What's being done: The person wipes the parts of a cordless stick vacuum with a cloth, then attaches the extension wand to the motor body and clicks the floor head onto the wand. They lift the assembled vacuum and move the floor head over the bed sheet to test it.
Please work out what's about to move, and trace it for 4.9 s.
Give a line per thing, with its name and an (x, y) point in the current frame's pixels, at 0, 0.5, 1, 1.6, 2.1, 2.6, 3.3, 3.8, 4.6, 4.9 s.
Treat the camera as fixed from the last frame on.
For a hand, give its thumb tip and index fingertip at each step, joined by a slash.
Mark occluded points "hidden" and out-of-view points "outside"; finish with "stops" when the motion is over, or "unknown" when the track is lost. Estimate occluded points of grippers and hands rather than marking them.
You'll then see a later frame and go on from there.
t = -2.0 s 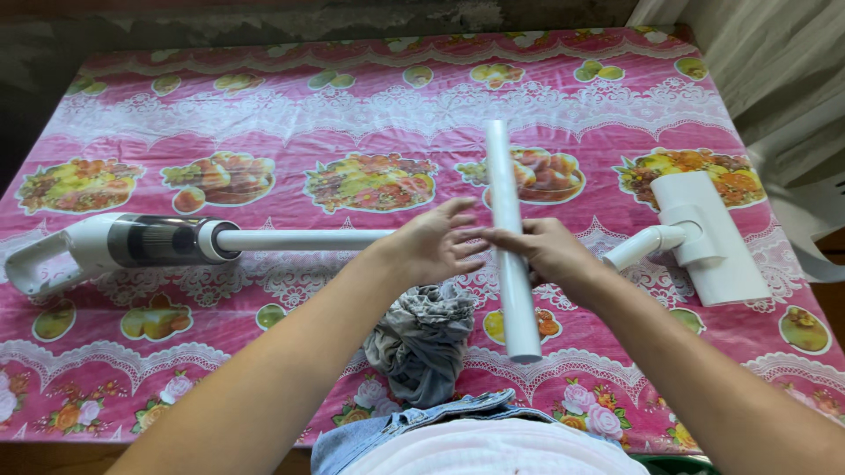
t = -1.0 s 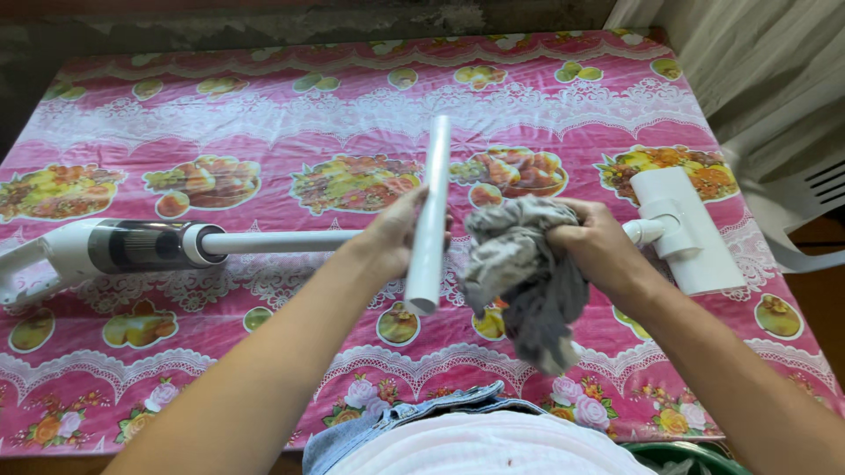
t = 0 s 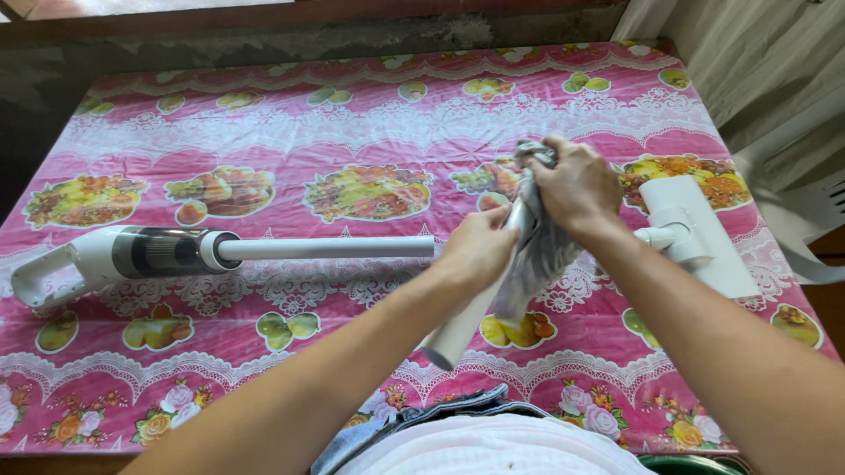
white extension tube: (496, 261) (473, 232) (461, 242) (473, 230) (505, 243) (474, 230) (475, 188) (482, 201) (461, 192) (450, 180)
gray cloth: (539, 237) (535, 256) (547, 274) (539, 222) (569, 205) (563, 229) (516, 262) (521, 269) (519, 290) (503, 286)
left hand: (517, 225)/(522, 206) (475, 241)/(499, 214) (460, 255)/(480, 233) (462, 201)/(490, 235) (512, 227)/(522, 233) (468, 200)/(499, 219) (483, 170)/(497, 168) (483, 174)/(503, 170) (445, 170)/(472, 170) (458, 163)/(511, 166)
right hand: (528, 159)/(545, 142) (540, 181)/(556, 164) (560, 193)/(576, 186) (579, 165)/(540, 172) (615, 133)/(612, 135) (623, 152)/(609, 160) (487, 196)/(487, 190) (486, 192)/(489, 182) (546, 189)/(525, 189) (513, 213)/(493, 213)

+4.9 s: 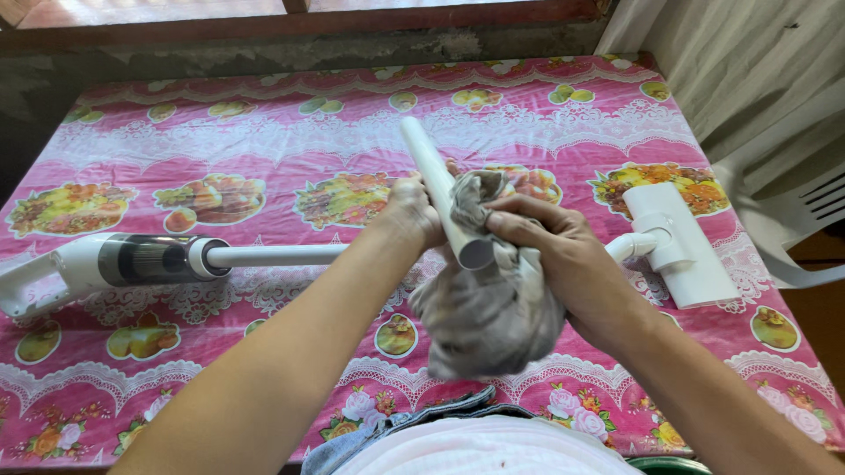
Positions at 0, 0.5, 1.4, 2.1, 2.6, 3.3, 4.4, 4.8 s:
white extension tube: (440, 187) (443, 190) (461, 224) (447, 208) (502, 209) (485, 256) (458, 270) (465, 275)
gray cloth: (491, 290) (513, 291) (500, 302) (546, 308) (542, 233) (541, 258) (543, 255) (529, 267)
left hand: (448, 172)/(499, 174) (440, 177)/(471, 174) (455, 171)/(509, 174) (440, 174)/(470, 184) (529, 208)/(520, 181) (489, 214)/(507, 245) (460, 238)/(459, 273) (490, 238)/(491, 254)
right hand: (501, 218)/(481, 218) (510, 238)/(495, 242) (475, 227)/(462, 228) (527, 225)/(514, 235) (533, 126)/(542, 116) (526, 143)/(537, 143) (557, 164)/(562, 167) (531, 168)/(541, 165)

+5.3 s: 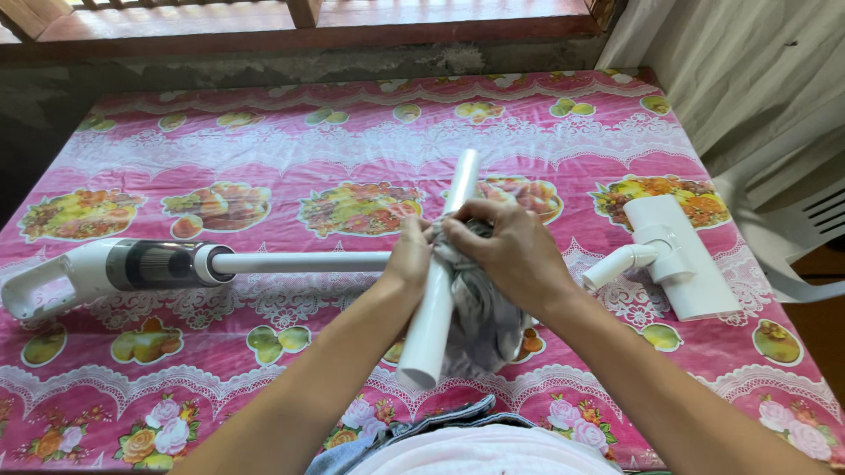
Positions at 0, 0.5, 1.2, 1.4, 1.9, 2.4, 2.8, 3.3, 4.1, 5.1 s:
white extension tube: (442, 264) (398, 244) (526, 216) (593, 231) (640, 238) (660, 216) (644, 224) (649, 198) (637, 188) (622, 180)
gray cloth: (482, 303) (504, 357) (518, 358) stops
stick vacuum motor body with tube: (191, 264) (191, 264) (191, 264) (190, 266) (193, 256) (226, 259) (220, 253) (212, 253) (211, 253) (183, 264)
left hand: (426, 216)/(452, 230) (381, 223)/(392, 225) (445, 248)/(433, 242) (385, 294)/(386, 256) (389, 265)/(390, 230) (441, 267)/(428, 245) (439, 247)/(428, 225) (438, 245)/(429, 217) (433, 251)/(436, 229) (429, 233)/(431, 215)
right hand: (452, 229)/(455, 227) (505, 354)/(501, 329) (513, 261)/(521, 264) (570, 256)/(577, 265) (621, 221)/(609, 255) (560, 209)/(561, 209) (552, 217)/(551, 218) (541, 205)/(535, 202) (627, 163)/(636, 174) (539, 201)/(537, 235)

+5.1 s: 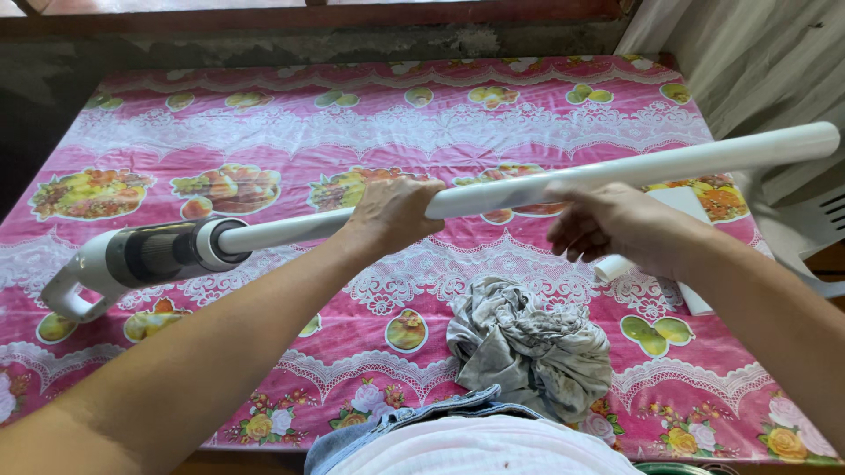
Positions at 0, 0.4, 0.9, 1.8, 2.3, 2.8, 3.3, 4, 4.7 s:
white extension tube: (640, 170) (636, 168) (607, 164) (573, 187) (581, 166) (570, 169) (543, 174) (463, 203) (347, 204)
stick vacuum motor body with tube: (195, 247) (168, 255) (89, 250) (153, 266) (135, 253) (135, 258) (154, 278) (162, 284) (135, 305)
left hand: (439, 220)/(442, 202) (439, 212)/(439, 189) (438, 219)/(437, 209) (444, 231)/(448, 210) (434, 223)/(437, 201) (431, 222)/(441, 198) (417, 223)/(419, 197) (301, 275)/(315, 237) (272, 284)/(286, 265)
right hand: (554, 190)/(550, 225) (518, 210)/(511, 179) (502, 190)/(513, 174) (518, 224)/(513, 207) (503, 177)/(512, 174) (505, 194)/(513, 190) (490, 224)/(481, 180) (415, 245)/(412, 221) (400, 241)/(378, 227)

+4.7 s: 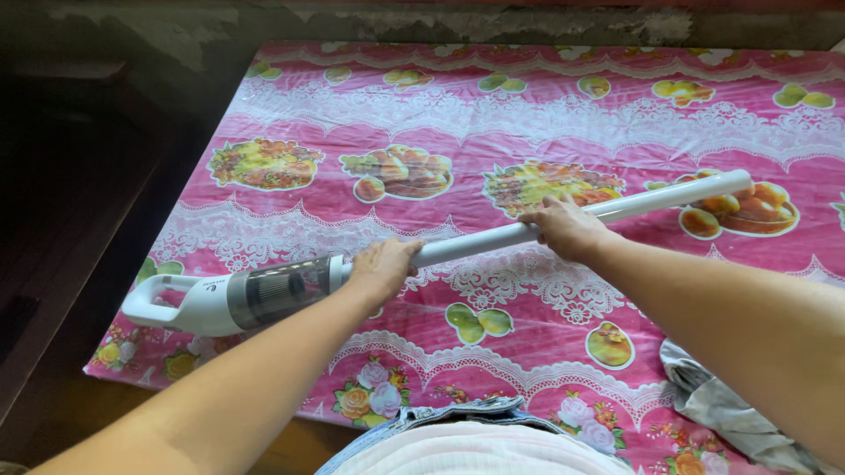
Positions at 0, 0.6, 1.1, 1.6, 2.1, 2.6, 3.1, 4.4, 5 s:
white extension tube: (617, 208) (630, 208) (731, 220) (818, 273) stops
gray cloth: (733, 409) (733, 409) (733, 409) (733, 409) (733, 409) (733, 409) (731, 376) (780, 293) (792, 294)
white vacuum floor head: outside outside outside outside (844, 285) (818, 275) (671, 271) (680, 260) (689, 264)
left hand: (410, 268)/(421, 249) (428, 275)/(418, 253) (553, 265)/(541, 234) (658, 289)/(640, 258) (664, 308)/(647, 280) (829, 277)/(712, 222) (598, 198)/(637, 222) (698, 175)/(696, 184) (718, 171)/(700, 183)
right hand: (539, 238)/(516, 220) (595, 276)/(599, 234) (745, 319)/(746, 294) (791, 287)/(838, 227) (805, 320)/outside (791, 294)/(785, 265) (667, 341)/(683, 281) (712, 216)/(739, 198) (728, 203)/(752, 190)

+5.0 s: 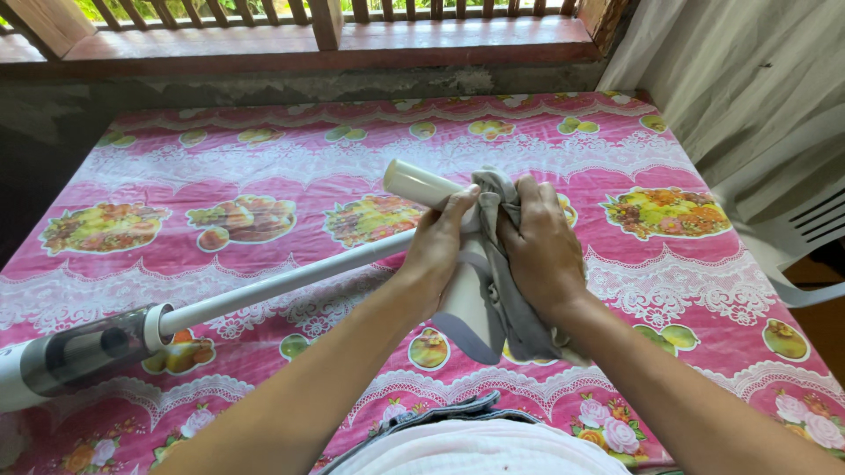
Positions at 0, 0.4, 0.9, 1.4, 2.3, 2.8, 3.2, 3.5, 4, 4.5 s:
gray cloth: (522, 277) (534, 276) (509, 296) (529, 284) (554, 276) (529, 288) (550, 300) (544, 290) (524, 316) (535, 316)
white vacuum floor head: (469, 267) (467, 259) (459, 257) (466, 265) (469, 266) (457, 274) (472, 258) (476, 246) (465, 217) (466, 242)
left hand: (472, 188)/(482, 200) (450, 183)/(460, 201) (459, 176)/(465, 190) (465, 186)/(456, 200) (486, 225)/(489, 237) (450, 211)/(456, 218) (420, 191)/(466, 226) (417, 179)/(452, 210) (397, 177)/(461, 196) (415, 198)/(470, 225)
right hand: (498, 213)/(516, 201) (509, 193)/(509, 179) (475, 220)/(486, 207) (505, 210)/(515, 197) (539, 193)/(542, 183) (508, 219)/(508, 208) (546, 217)/(545, 203) (526, 234)/(526, 213) (517, 234)/(505, 208) (490, 259)/(482, 246)

